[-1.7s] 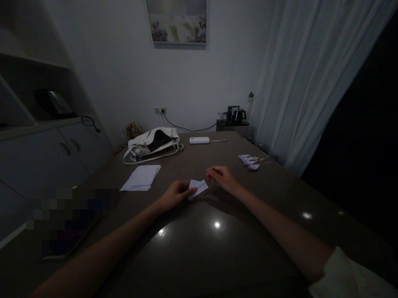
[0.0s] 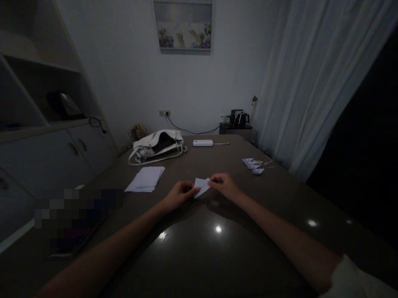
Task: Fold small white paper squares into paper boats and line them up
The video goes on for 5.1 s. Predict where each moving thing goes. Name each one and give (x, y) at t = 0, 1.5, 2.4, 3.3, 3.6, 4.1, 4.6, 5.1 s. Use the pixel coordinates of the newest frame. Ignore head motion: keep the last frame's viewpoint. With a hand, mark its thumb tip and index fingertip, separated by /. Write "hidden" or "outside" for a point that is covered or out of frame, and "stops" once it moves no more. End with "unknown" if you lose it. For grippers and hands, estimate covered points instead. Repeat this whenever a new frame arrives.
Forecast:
folded white paper square: (201, 186) (201, 188) (202, 188) (204, 191) (203, 193) (206, 188) (201, 200) (201, 199)
left hand: (201, 189)/(196, 195) (201, 192)/(204, 180) (200, 189)/(203, 194) (203, 192)/(198, 204) (203, 192)/(198, 204) (202, 192)/(203, 202) (203, 194)/(195, 206) (204, 194)/(193, 205)
right hand: (208, 183)/(210, 185) (204, 188)/(201, 185) (204, 186)/(201, 185) (203, 186)/(205, 193) (203, 186)/(206, 194) (207, 179)/(210, 185) (201, 191)/(204, 196) (201, 188)/(204, 195)

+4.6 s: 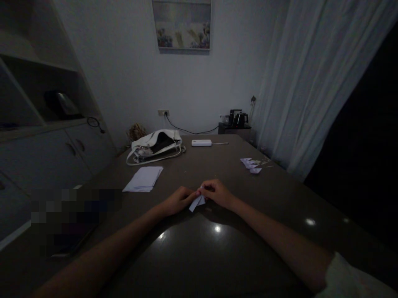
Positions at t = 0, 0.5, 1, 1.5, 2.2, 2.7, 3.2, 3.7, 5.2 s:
folded white paper square: (198, 200) (198, 199) (199, 196) (204, 187) (204, 193) (202, 192) (201, 192) (203, 184) (195, 179)
left hand: (200, 194)/(192, 206) (201, 194)/(191, 205) (200, 193)/(192, 203) (193, 184)/(194, 195) (199, 195)/(198, 200) (197, 193)/(194, 200) (197, 193)/(194, 200) (195, 186)/(191, 194) (190, 175)/(192, 178)
right hand: (198, 191)/(201, 196) (198, 189)/(201, 196) (200, 185)/(201, 192) (207, 177)/(210, 183) (200, 192)/(201, 193) (215, 168)/(216, 173) (203, 187)/(203, 189) (210, 176)/(211, 179) (198, 174)/(197, 176)

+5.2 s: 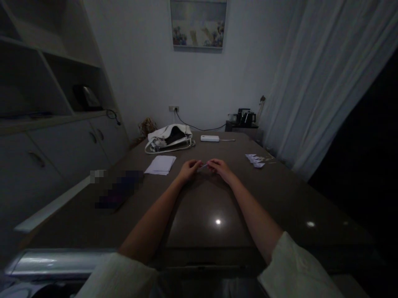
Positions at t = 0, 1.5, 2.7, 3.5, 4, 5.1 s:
left hand: (202, 162)/(202, 166) (208, 166)/(208, 168) (206, 165)/(207, 169) (206, 165)/(206, 170) (207, 168)/(207, 169) (205, 170)/(208, 165)

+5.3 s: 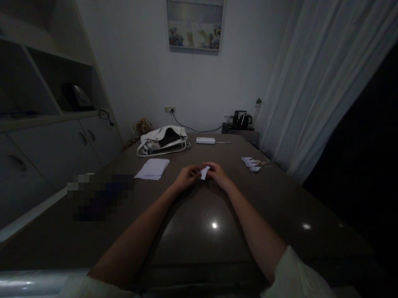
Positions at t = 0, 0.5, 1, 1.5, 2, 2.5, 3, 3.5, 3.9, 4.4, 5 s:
folded white paper square: (205, 172) (204, 173) (202, 170) (198, 167) (199, 168) (199, 167) (201, 170) stops
left hand: (201, 174)/(204, 169) (202, 174)/(203, 171) (201, 171)/(201, 170) (198, 167)/(197, 170) (199, 169)/(198, 172) (201, 171)/(198, 174) (199, 170)/(199, 170) stops

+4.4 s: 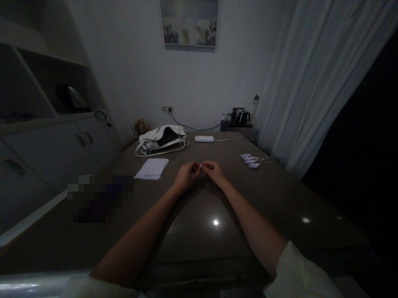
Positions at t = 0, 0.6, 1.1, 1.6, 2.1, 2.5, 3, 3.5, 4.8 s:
left hand: (201, 169)/(200, 170) (200, 168)/(199, 169) (201, 168)/(200, 170) (197, 165)/(197, 166) (197, 165)/(195, 166) (197, 166)/(196, 166) (196, 162)/(196, 163) (200, 167)/(197, 166) (198, 167)/(198, 166)

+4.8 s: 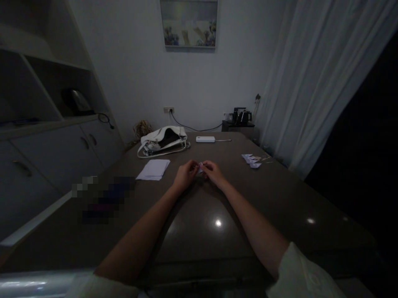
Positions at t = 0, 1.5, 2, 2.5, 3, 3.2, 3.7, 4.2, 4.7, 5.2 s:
left hand: (199, 168)/(199, 167) (202, 168)/(201, 170) (199, 167)/(198, 168) (197, 166)/(197, 167) (199, 169)/(198, 169) (198, 166)/(197, 167) (201, 170)/(199, 175) (204, 171)/(203, 175) (204, 169)/(203, 179) (198, 166)/(199, 174)

